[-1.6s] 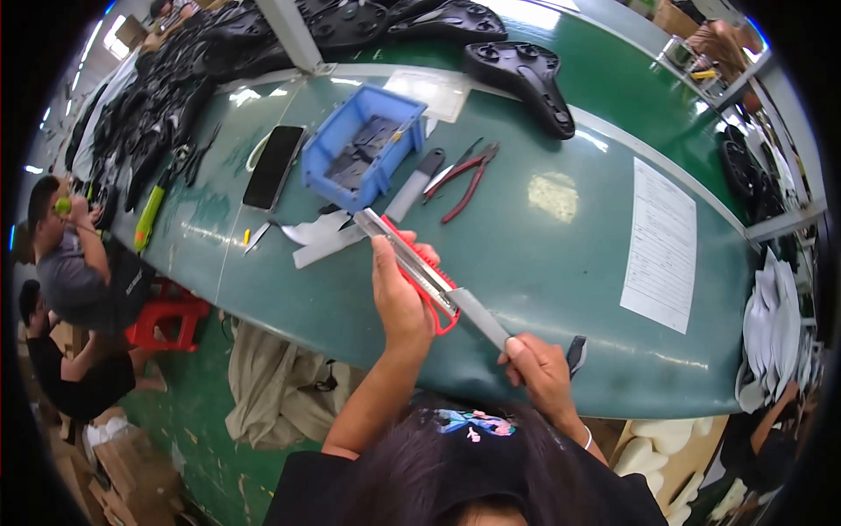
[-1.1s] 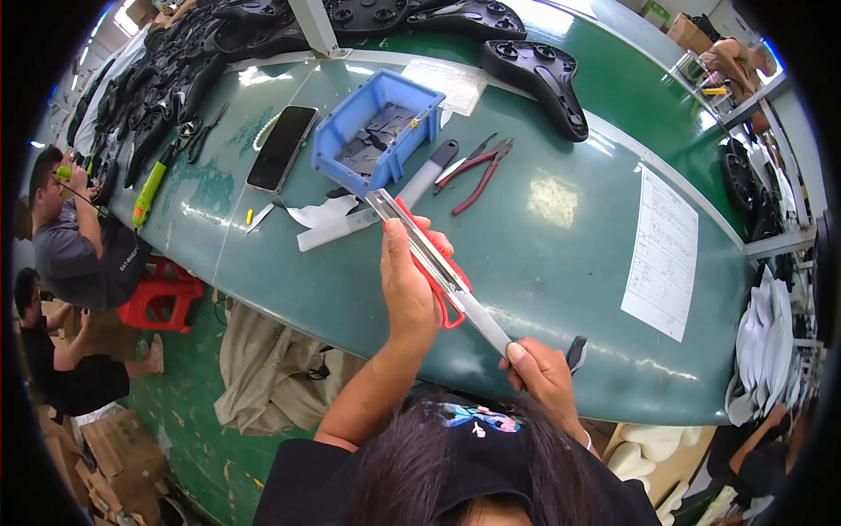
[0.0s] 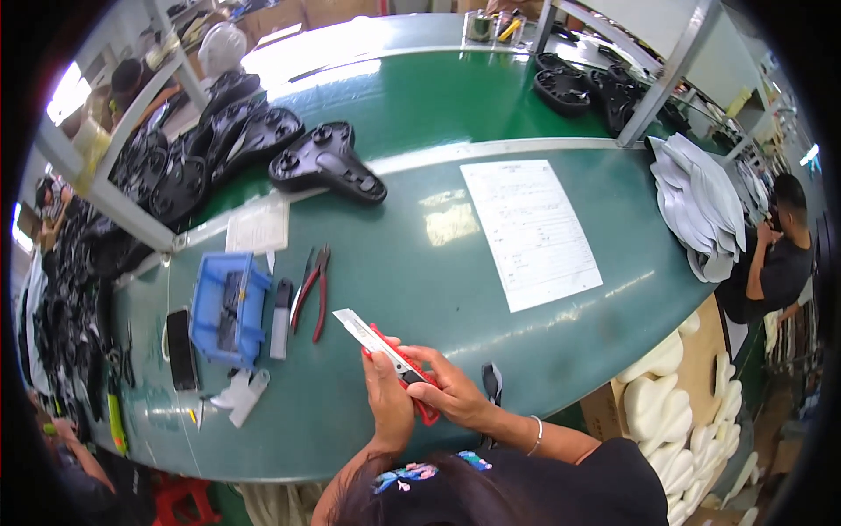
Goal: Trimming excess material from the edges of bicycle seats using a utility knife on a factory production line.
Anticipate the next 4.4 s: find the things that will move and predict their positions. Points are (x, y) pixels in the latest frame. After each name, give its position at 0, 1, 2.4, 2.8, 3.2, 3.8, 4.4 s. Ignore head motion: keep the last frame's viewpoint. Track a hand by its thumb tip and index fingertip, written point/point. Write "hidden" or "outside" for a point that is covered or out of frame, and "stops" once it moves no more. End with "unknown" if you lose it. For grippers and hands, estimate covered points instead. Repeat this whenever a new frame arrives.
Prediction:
red utility knife: (398, 367) (579, 117) (484, 366) (485, 356) (506, 375) (424, 332) (474, 386)
black bicycle seat: (562, 89) (573, 92) (375, 394) (381, 382) (369, 410) (352, 424) (345, 412)
left hand: (369, 357)/(380, 333) (434, 280)/(433, 287) (349, 335)/(346, 325) (365, 324)/(359, 320) (340, 362)/(336, 351) (415, 356)/(397, 343) (303, 337)/(320, 352)
right hand: (409, 389)/(401, 351) (569, 118)/(576, 112) (495, 386)/(481, 352) (499, 373)/(475, 352) (496, 402)/(503, 358) (420, 371)/(417, 331) (486, 410)/(474, 377)

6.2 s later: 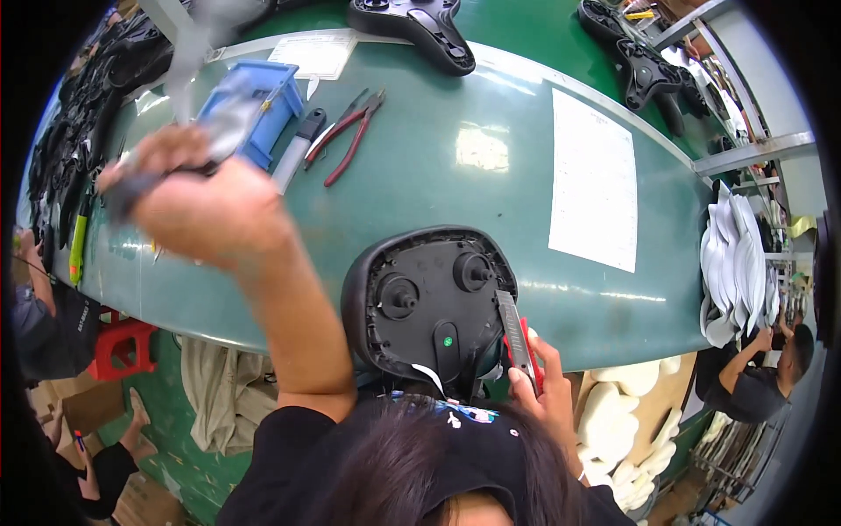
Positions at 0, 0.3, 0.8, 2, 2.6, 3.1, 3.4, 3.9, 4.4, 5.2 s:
red utility knife: (520, 348) (608, 244) (636, 105) (504, 238) (511, 311) (476, 217) (508, 268) (493, 325) (478, 286) (542, 286)
black bicycle seat: (431, 316) (417, 238) outside hidden hidden hidden hidden hidden hidden hidden
black bicycle seat: (648, 75) (648, 75) (641, 67) (388, 240) (383, 271) (399, 291) (412, 291) (408, 292) (389, 250) (444, 298)
black and white strip of seat cover: (208, 131) (363, 185) (444, 218) (468, 335) (468, 335) hidden hidden hidden hidden hidden
black and white strip of seat cover: hidden hidden hidden hidden hidden (450, 245) (449, 266) (400, 232) (414, 176) (419, 227)
left hand: (306, 80)/(310, 109) (383, 177)/(383, 182) (472, 165)/(466, 152) (382, 176)/(385, 176) (341, 220)/(347, 213) (443, 270)/(435, 242) (443, 284)/(428, 282) (381, 216)/(368, 243) (396, 114)/(403, 135) (386, 215)/(381, 196)
right hand: (514, 371)/(531, 330) (580, 253)/(595, 251) (625, 100)/(630, 97) (517, 250)/(497, 218) (497, 331)/(519, 284) (462, 249)/(482, 200) (524, 293)/(506, 251) (497, 359)/(507, 316) (495, 319)/(489, 274) (556, 309)/(540, 263)

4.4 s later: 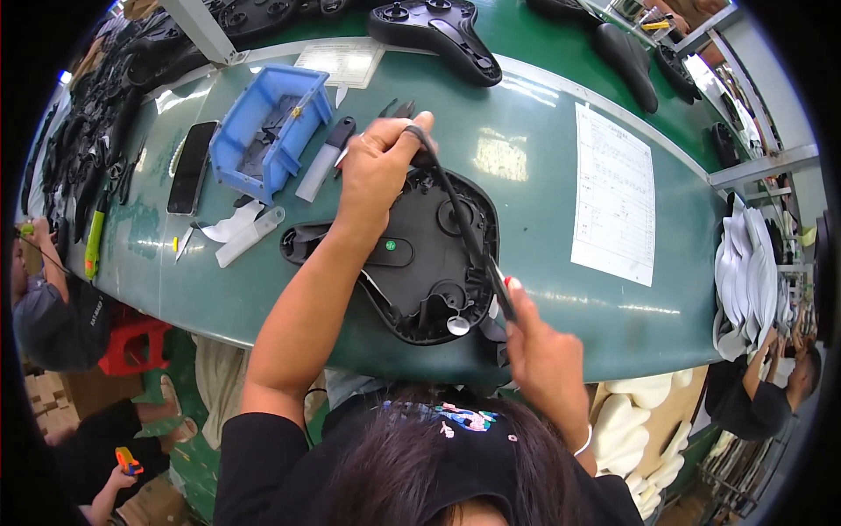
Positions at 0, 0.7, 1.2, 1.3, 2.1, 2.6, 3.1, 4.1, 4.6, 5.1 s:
red utility knife: (503, 295) (565, 295) (543, 368) (551, 359) (526, 0) (574, 96) (575, 286) (564, 312) (558, 261) (584, 296)
black bicycle seat: (414, 256) (469, 308) (466, 328) (462, 317) outside outside hidden hidden hidden hidden
black bicycle seat: hidden hidden hidden hidden outside (519, 28) (484, 224) (465, 229) (466, 223) (462, 201)
black and white strip of seat cover: (444, 184) (449, 234) (309, 71) (364, 93) (475, 175) (475, 175) hidden hidden hidden hidden
small black scrap of seat cover: hidden hidden hidden hidden hidden hidden hidden (544, 251) (498, 366) hidden
left hand: (427, 121)/(433, 143) (417, 222)/(411, 203) (393, 52)/(377, 54) (423, 132)/(416, 117) (487, 163)/(490, 148) (467, 114)/(453, 96) (454, 194)/(448, 162) (528, 252)/(501, 245) (514, 229)/(496, 240) (525, 327)/(515, 344)
right hand: (518, 328)/(514, 283) (578, 319)/(565, 273) (544, 383)/(560, 343) (545, 373)/(562, 338) (517, 4)/outside (548, 106)/(549, 89) (560, 302)/(570, 280) (586, 330)/(574, 297) (566, 277)/(573, 235) (581, 308)/(585, 283)

